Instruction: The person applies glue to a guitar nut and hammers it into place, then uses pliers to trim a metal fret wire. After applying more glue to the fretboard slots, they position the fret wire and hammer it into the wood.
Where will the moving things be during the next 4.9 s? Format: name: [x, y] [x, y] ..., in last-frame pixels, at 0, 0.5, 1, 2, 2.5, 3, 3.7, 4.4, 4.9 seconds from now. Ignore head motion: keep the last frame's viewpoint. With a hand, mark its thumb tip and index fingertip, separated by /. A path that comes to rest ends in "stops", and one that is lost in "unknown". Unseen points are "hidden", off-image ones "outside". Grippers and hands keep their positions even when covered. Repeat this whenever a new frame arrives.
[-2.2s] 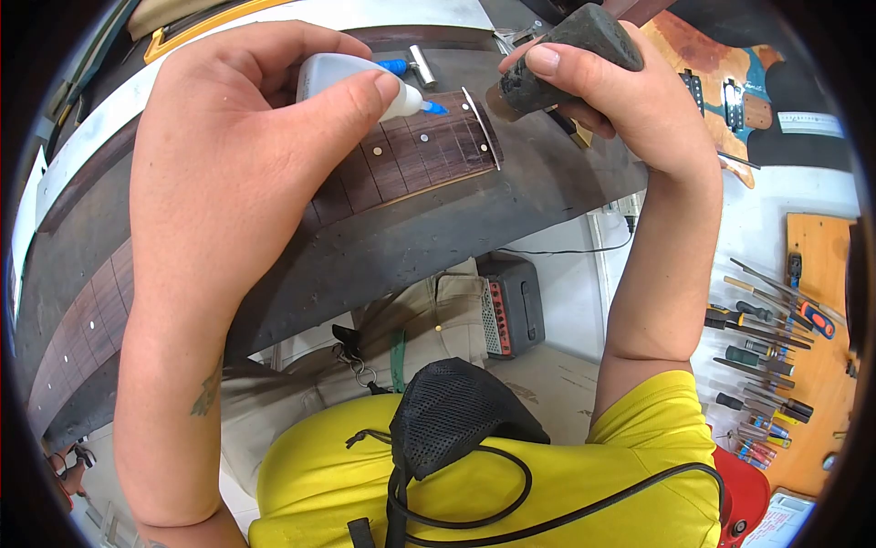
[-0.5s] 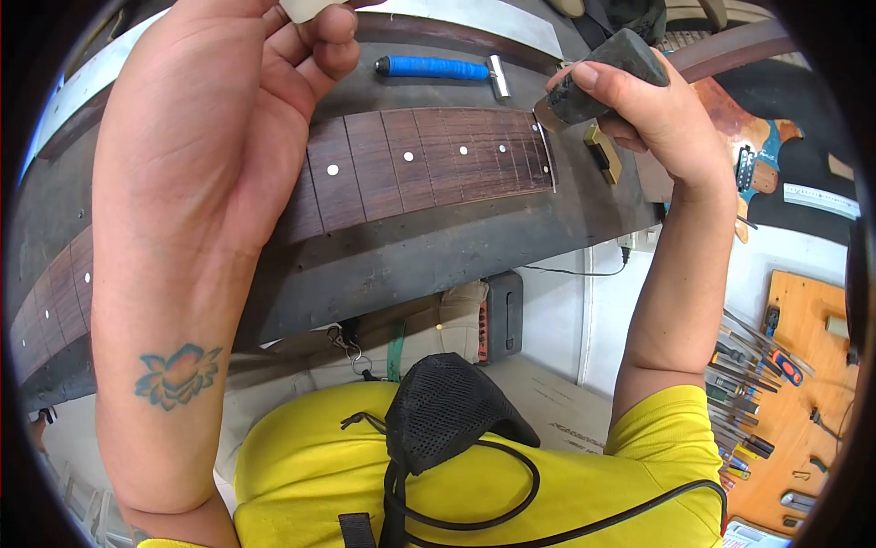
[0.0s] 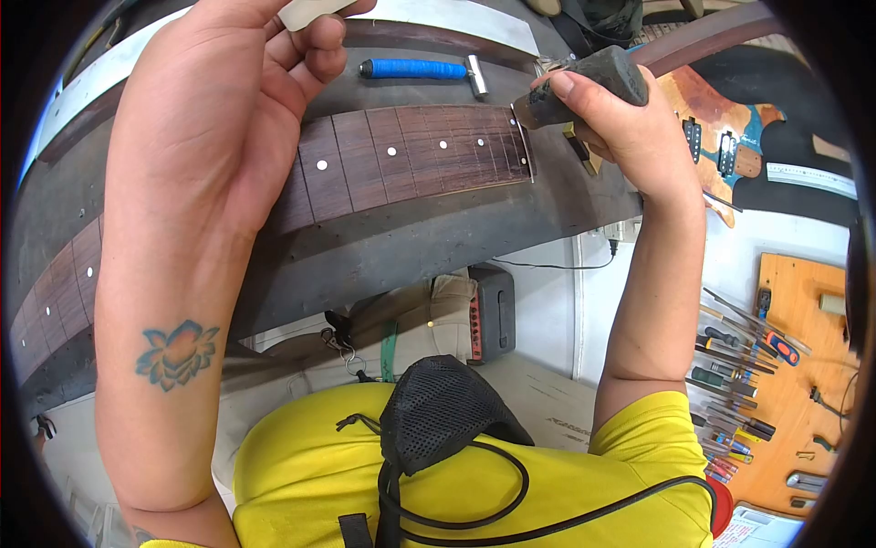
small white glue bottle with blue needle tip: [312, 11] outside outside [544, 305] [576, 221] [575, 205] [578, 201] [583, 238] [583, 235]
black rubber mallet: [582, 90] [612, 132] [560, 162] [583, 179] stops
wooden guitar neck with dark fretboard: [285, 185] [285, 185] [285, 185] [285, 185] [285, 185] [285, 185] [91, 258] [159, 178] [174, 146]
left hand: outside outside outside [556, 328]/[538, 285] [407, 292]/[455, 236] [320, 292]/[327, 254] [319, 311]/[314, 286] [365, 173]/[358, 100] [364, 151]/[359, 85]
right hand: [555, 74]/[547, 88] [577, 122]/[574, 115] [558, 194]/[598, 122] [546, 335]/[547, 271] [558, 232]/[581, 211] [564, 202]/[573, 186] [566, 199]/[573, 187] [569, 245]/[579, 230] [580, 243]/[583, 226]

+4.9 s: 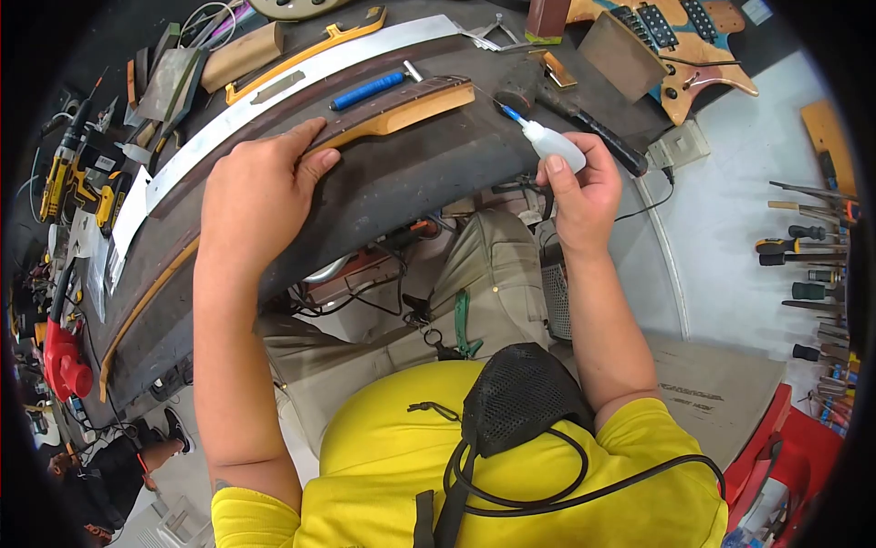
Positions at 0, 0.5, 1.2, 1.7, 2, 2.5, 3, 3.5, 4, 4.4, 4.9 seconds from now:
small white glue bottle with blue needle tip: [552, 145] [550, 144] [555, 140] [555, 139] [556, 139] [556, 138] [557, 138] [575, 138] [590, 125] [587, 112] [581, 117]
wooden guitar neck with dark fretboard: [239, 185] [240, 187] [242, 185] [242, 186] [242, 185] [242, 185] [244, 185] [245, 188] [256, 205] stops
left hand: [329, 150]/[318, 119] [334, 150]/[317, 126] [332, 150]/[317, 124] [332, 150]/[315, 124] [331, 150]/[320, 118] [333, 150]/[316, 124] [330, 150]/[318, 119] [330, 152]/[318, 121] [339, 172]/[323, 127] [343, 179]/[326, 132] [344, 180]/[327, 132]

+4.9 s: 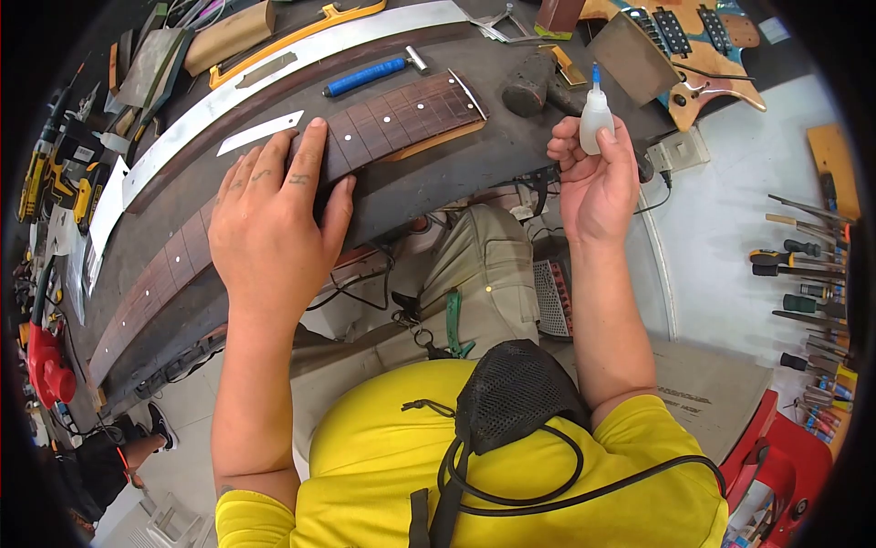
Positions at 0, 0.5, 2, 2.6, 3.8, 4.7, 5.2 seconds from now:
small white glue bottle with blue needle tip: [595, 121] [608, 116] [613, 60] [610, 57] [618, 65] [613, 66] [601, 62]
wooden guitar neck with dark fretboard: [246, 203] [246, 203] [246, 203] [240, 193] [217, 185] [249, 207] [232, 245]
left hand: [338, 175]/[321, 121] [336, 176]/[318, 121] [345, 180]/[307, 116] [344, 175]/[308, 114] [347, 137]/[296, 114] [352, 179]/[311, 114] [306, 229]/[260, 163]
right hand: [607, 127]/[585, 109] [617, 126]/[591, 112] [629, 82]/[615, 58] [620, 74]/[602, 46] [639, 90]/[616, 55] [623, 83]/[600, 54] [603, 77]/[596, 60]

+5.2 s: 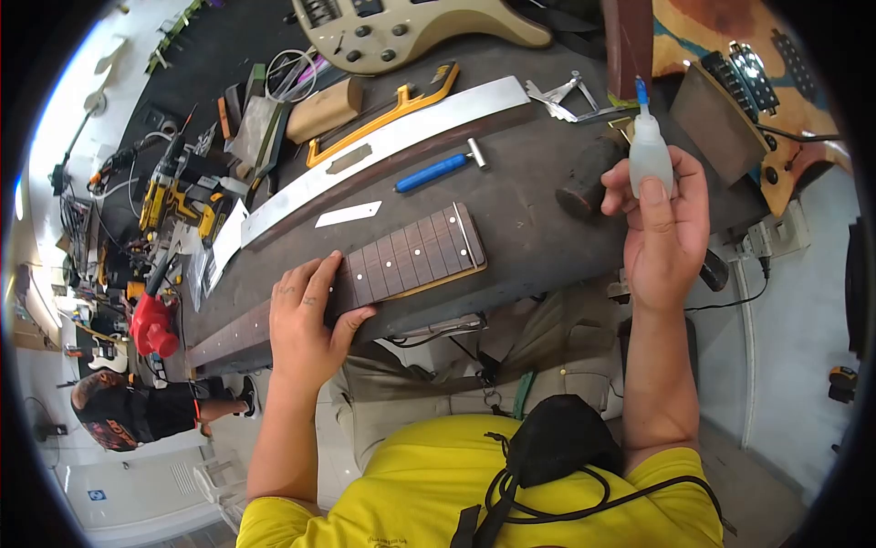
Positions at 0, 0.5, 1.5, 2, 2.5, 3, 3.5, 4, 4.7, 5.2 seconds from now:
small white glue bottle with blue needle tip: [649, 155] [710, 130] [691, 180] stops
black rubber mallet: [595, 178] [595, 178] [443, 248] [389, 241] [441, 228] [440, 218] [453, 251] [472, 272] [487, 293] [295, 258]
left hand: [373, 307]/[337, 253] [353, 275]/[336, 230] [427, 264]/[348, 126] [375, 120]/[392, 125] [417, 130]/[432, 137] [420, 121]/[442, 134] [431, 164]/[444, 167] [466, 221]/[456, 196] [507, 283]/[477, 235] [330, 230]/[321, 204]
right hand: [650, 176]/[649, 148] [706, 143]/[717, 130] [452, 411]/[480, 341] [464, 418]/[486, 380] [544, 246]/[568, 248] [553, 244]/[577, 245] [522, 275]/[517, 243] [525, 272]/[523, 233] [522, 279]/[522, 241] [670, 204]/[690, 198]

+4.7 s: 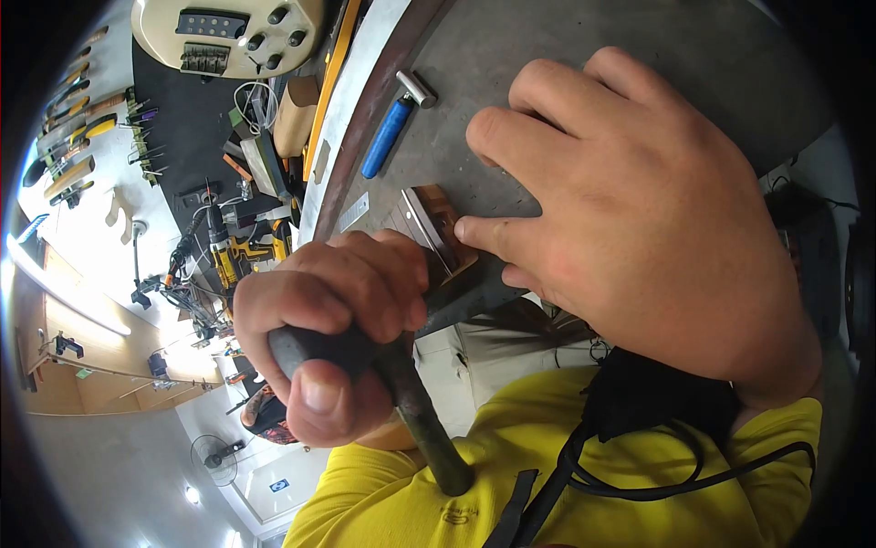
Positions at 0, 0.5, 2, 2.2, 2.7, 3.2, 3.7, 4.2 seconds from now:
small white glue bottle with blue needle tip: hidden hidden [556, 256] [549, 257] [540, 260] [539, 257] [546, 279] hidden
black rubber mallet: [390, 359] [301, 299] [312, 279] stops
left hand: [306, 419]/[311, 314] [316, 259]/[294, 243] [429, 291]/[366, 244] stops

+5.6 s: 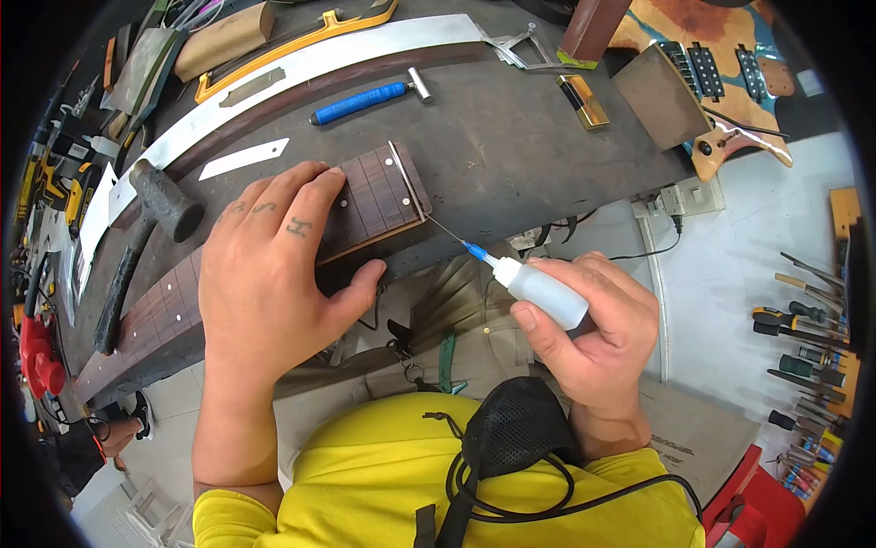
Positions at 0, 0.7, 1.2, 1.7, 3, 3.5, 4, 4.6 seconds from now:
small white glue bottle with blue needle tip: [542, 292] [544, 290] [546, 292] [538, 279] [575, 194] [591, 93] [533, 88] [535, 89]
left hand: [343, 260]/[335, 173] [342, 260]/[334, 174] [346, 260]/[335, 174] [341, 261]/[334, 173] [344, 259]/[334, 173] [350, 241]/[330, 174] [347, 249]/[317, 191] [347, 245]/[315, 197]
right hand: [512, 307]/[537, 262] [513, 305]/[538, 260] [515, 308]/[539, 260] [507, 292]/[531, 248] [557, 202]/[566, 168] [574, 94]/[580, 78] [521, 97]/[541, 78] [570, 103]/[582, 102]

